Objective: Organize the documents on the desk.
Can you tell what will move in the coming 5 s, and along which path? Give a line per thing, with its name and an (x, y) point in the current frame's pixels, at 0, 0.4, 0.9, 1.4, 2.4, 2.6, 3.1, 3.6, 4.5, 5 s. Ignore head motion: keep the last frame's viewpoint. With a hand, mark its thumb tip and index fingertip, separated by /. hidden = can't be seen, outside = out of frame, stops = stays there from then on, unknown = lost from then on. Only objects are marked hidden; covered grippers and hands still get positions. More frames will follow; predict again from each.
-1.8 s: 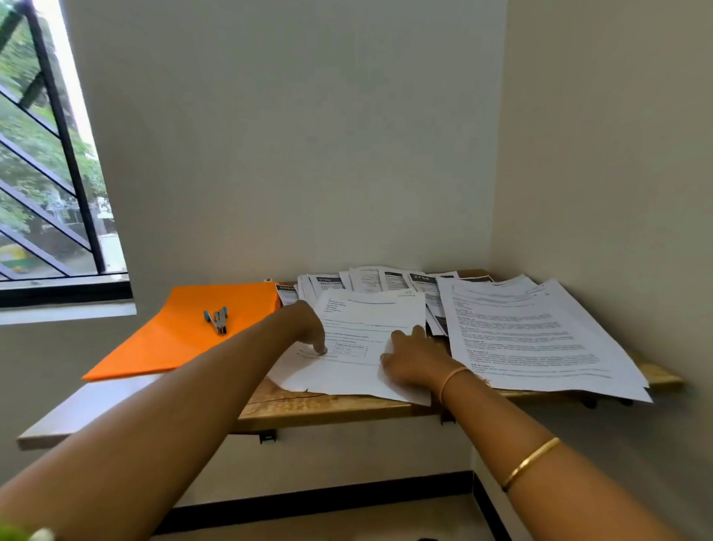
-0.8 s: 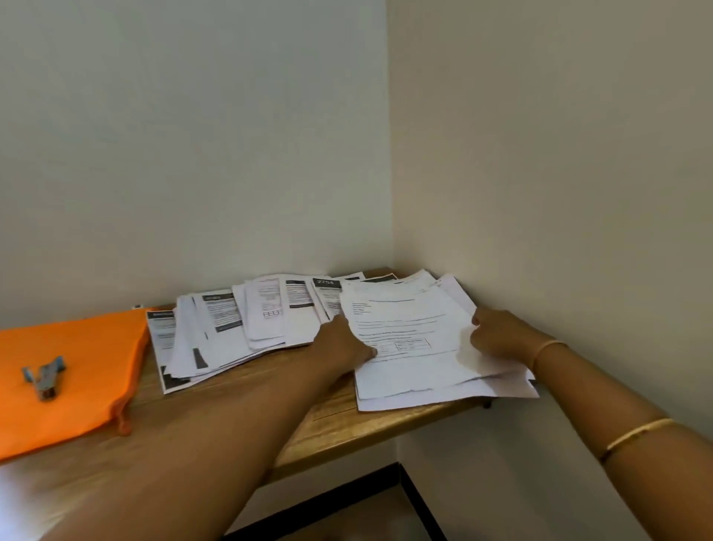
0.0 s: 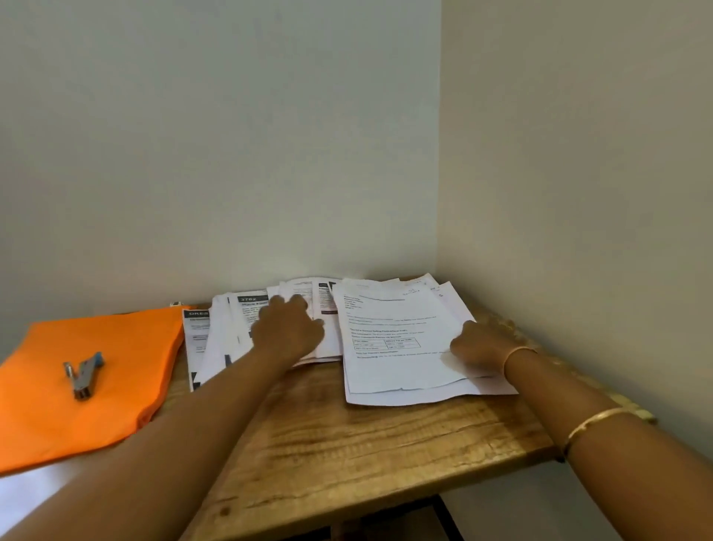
printed form with a small table: (396, 337) (362, 335) (303, 342) (283, 340) (303, 302) (303, 294) (283, 231) (287, 261) (300, 269) (307, 261)
stack of printed papers: (410, 346) (362, 338) (304, 340) (280, 340) (295, 293) (298, 286) (275, 204) (279, 247) (289, 256) (291, 250)
pile of leaflets with black headers: (254, 323) (251, 330) (217, 317) (214, 301) (225, 226) (220, 210) (176, 135) hidden hidden hidden
left hand: (322, 318)/(302, 301) (250, 335)/(213, 319) (243, 305)/(221, 319) (247, 321)/(222, 324) (258, 297)/(251, 286) (258, 283)/(247, 271) (234, 235)/(226, 221) (238, 258)/(227, 245) (264, 258)/(258, 253) (262, 268)/(256, 265)
right hand: (460, 342)/(466, 340) (392, 325)/(429, 318) (343, 312)/(372, 310) (320, 321)/(331, 304) (341, 299)/(373, 271) (349, 294)/(358, 290) (336, 232)/(334, 227) (344, 255)/(341, 245) (349, 249)/(349, 240) (351, 253)/(349, 244)

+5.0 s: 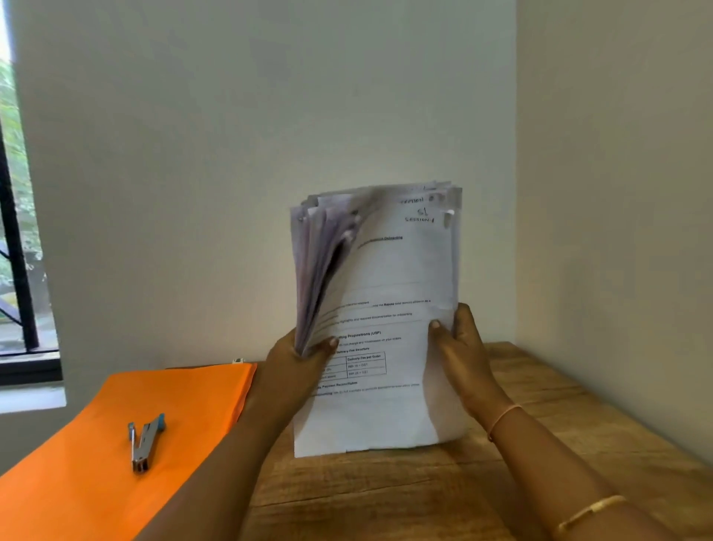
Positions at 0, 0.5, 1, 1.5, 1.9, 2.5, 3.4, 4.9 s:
printed form with a small table: (384, 329) (378, 320) (367, 302) (374, 332) (339, 328) (375, 353) (378, 343) (375, 331)
stack of printed papers: (377, 321) (375, 315) (361, 299) (369, 324) (339, 331) (375, 357) (378, 340) (375, 334)
left hand: (336, 336)/(330, 331) (334, 335)/(326, 326) (329, 345)/(321, 335) (325, 357)/(321, 346) (324, 359)/(320, 354) (288, 365)/(273, 356) (317, 385)/(308, 366) (353, 372)/(344, 365)
right hand: (433, 320)/(431, 311) (426, 330)/(425, 316) (420, 330)/(423, 324) (420, 346)/(419, 347) (423, 321)/(407, 334) (428, 361)/(421, 349) (435, 352)/(440, 346) (385, 351)/(376, 346)

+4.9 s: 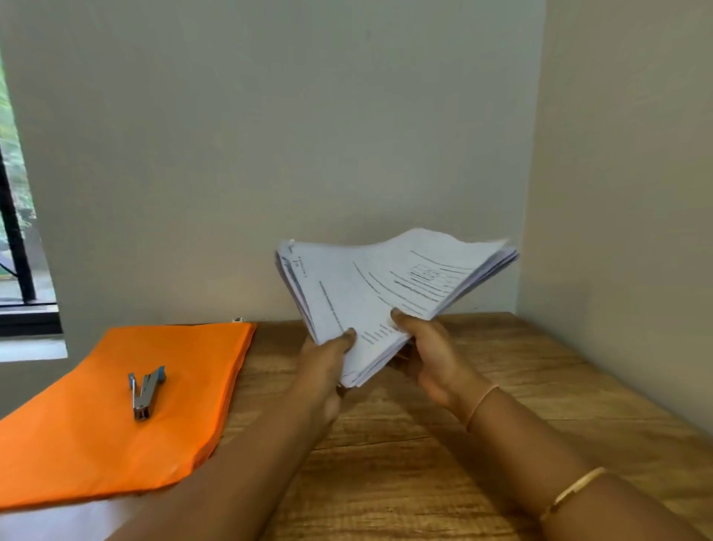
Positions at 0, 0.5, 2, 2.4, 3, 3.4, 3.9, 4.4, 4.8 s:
printed form with a small table: (379, 292) (407, 309) (381, 267) (387, 307) (359, 304) (349, 298) (378, 298) (375, 301) (378, 305)
stack of printed papers: (379, 296) (407, 312) (381, 267) (387, 310) (359, 309) (349, 302) (380, 298) (375, 300) (380, 304)
left hand: (355, 332)/(346, 326) (318, 338)/(320, 324) (329, 330)/(316, 310) (344, 357)/(344, 330) (323, 324)/(323, 321) (333, 320)/(325, 306) (306, 334)/(290, 316) (307, 353)/(286, 314) (314, 352)/(294, 312)
right hand: (389, 312)/(380, 307) (442, 333)/(430, 316) (424, 324)/(419, 314) (438, 338)/(429, 326) (500, 265)/(421, 281) (392, 337)/(383, 322) (448, 318)/(452, 300) (439, 337)/(444, 324) (449, 334)/(451, 321)

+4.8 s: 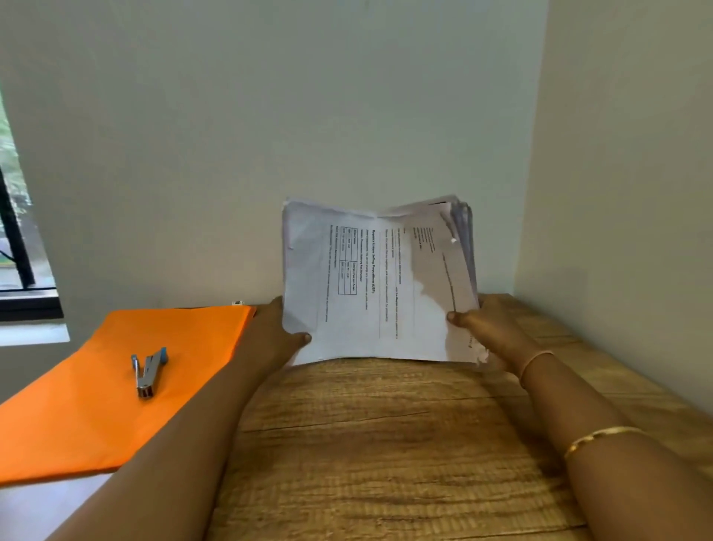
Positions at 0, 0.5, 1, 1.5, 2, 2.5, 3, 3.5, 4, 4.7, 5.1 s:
printed form with a small table: (377, 286) (382, 298) (356, 276) (391, 291) (384, 310) (388, 248) (379, 257) (374, 264) (364, 280) (362, 278) (388, 309)
stack of printed papers: (379, 284) (384, 298) (358, 282) (391, 297) (384, 314) (388, 248) (379, 257) (374, 264) (361, 284) (362, 281) (388, 309)
left hand: (313, 332)/(293, 294) (295, 325)/(312, 297) (296, 307)/(304, 294) (346, 312)/(336, 299) (343, 323)/(344, 315) (340, 295)/(328, 278) (333, 303)/(326, 284) (336, 304)/(343, 300) (327, 302)/(330, 299) (326, 306)/(321, 289) (303, 346)/(302, 324)
right hand: (448, 314)/(449, 301) (461, 336)/(453, 312) (504, 247)/(446, 274) (432, 319)/(422, 297) (439, 305)/(433, 276) (443, 253)/(442, 243) (431, 272)/(429, 266) (437, 272)/(432, 259) (469, 251)/(426, 270) (415, 309)/(411, 294) (454, 313)/(455, 304)

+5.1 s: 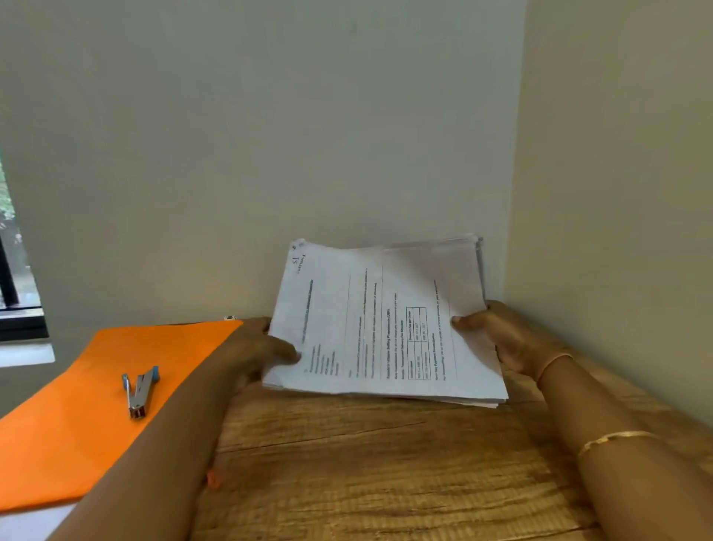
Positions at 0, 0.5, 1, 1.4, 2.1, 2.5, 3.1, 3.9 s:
printed form with a small table: (381, 321) (372, 293) (360, 275) (362, 306) (354, 293) (339, 323) (354, 361) (361, 338)
stack of printed papers: (381, 321) (372, 292) (361, 273) (362, 304) (355, 293) (340, 325) (354, 363) (361, 340)
left hand: (298, 360)/(296, 338) (304, 338)/(297, 309) (296, 331)/(278, 306) (295, 340)/(268, 322) (343, 339)/(334, 327) (308, 344)/(300, 321) (303, 357)/(308, 339) (315, 325)/(310, 309)
right hand: (445, 323)/(446, 314) (431, 298)/(427, 291) (434, 286)/(429, 283) (430, 306)/(424, 302) (414, 320)/(414, 312) (406, 325)/(399, 321) (409, 348)/(410, 354) (425, 322)/(420, 320)

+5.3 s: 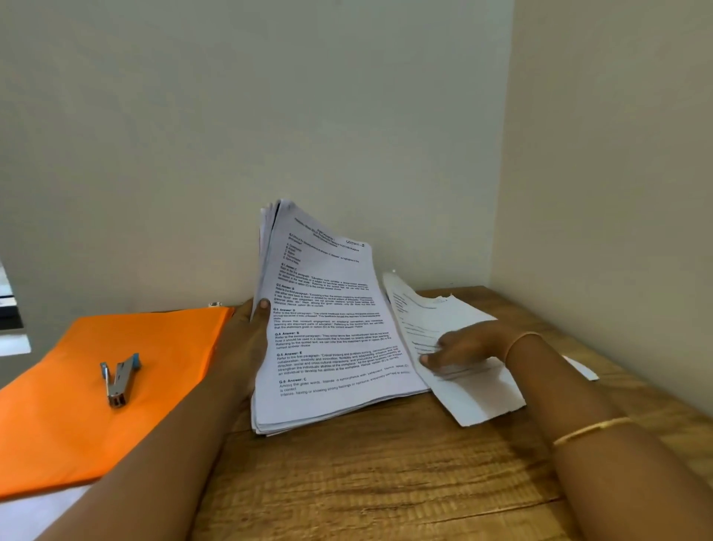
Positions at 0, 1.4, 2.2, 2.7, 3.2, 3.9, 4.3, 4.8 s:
printed form with a small table: (462, 346) (515, 328) hidden hidden hidden hidden hidden hidden
stack of printed papers: (325, 326) (340, 328) (335, 334) (338, 334) (339, 333) (328, 338) (334, 338) (333, 334)
sheet with dense paragraphs: (329, 323) (345, 324) (476, 333) (495, 326) (495, 326) hidden hidden hidden
sheet with multiple-choice questions: hidden hidden (338, 326) (340, 327) (342, 326) (439, 303) (478, 327) (513, 324)
right hand: (420, 354)/(433, 343) (405, 309)/(410, 322) (520, 325)/(529, 322) (533, 307)/(547, 297) (394, 320)/(402, 319) (500, 303)/(491, 307) (535, 320)/(539, 300) (416, 339)/(438, 321)

